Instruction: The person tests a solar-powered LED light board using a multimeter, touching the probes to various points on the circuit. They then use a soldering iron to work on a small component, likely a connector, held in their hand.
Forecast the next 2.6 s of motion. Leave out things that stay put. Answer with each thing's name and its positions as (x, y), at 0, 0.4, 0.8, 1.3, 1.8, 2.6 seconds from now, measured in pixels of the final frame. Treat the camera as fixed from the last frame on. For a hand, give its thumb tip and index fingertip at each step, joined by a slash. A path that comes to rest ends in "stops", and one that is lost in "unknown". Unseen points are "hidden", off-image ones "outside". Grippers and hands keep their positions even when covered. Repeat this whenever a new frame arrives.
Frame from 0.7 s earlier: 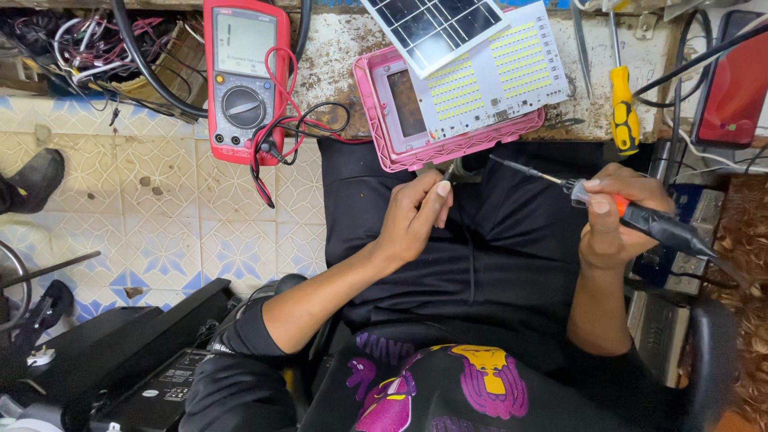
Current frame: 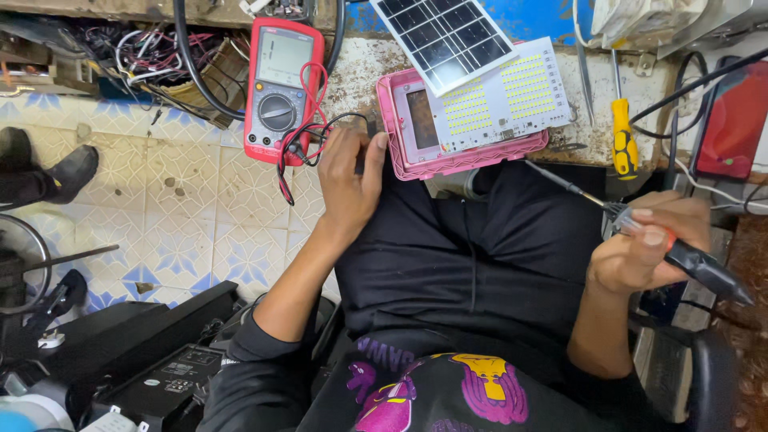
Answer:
black and orange soldering iron: (654, 236) (657, 239) (667, 240) (701, 246) (681, 241) (590, 239)
small black connector: (372, 128) (361, 72) (363, 81) (366, 91) stops
solder spool with orange label: hidden hidden outside outside outside (392, 199)
left hand: (379, 138)/(370, 156) (364, 89)/(350, 96) (369, 83)/(350, 87) outside outside (417, 214)/(411, 178)
right hand: (654, 230)/(645, 220) (670, 231)/(657, 221) (676, 229)/(662, 226) (727, 250)/(709, 235) (701, 246)/(690, 226) (570, 247)/(574, 210)

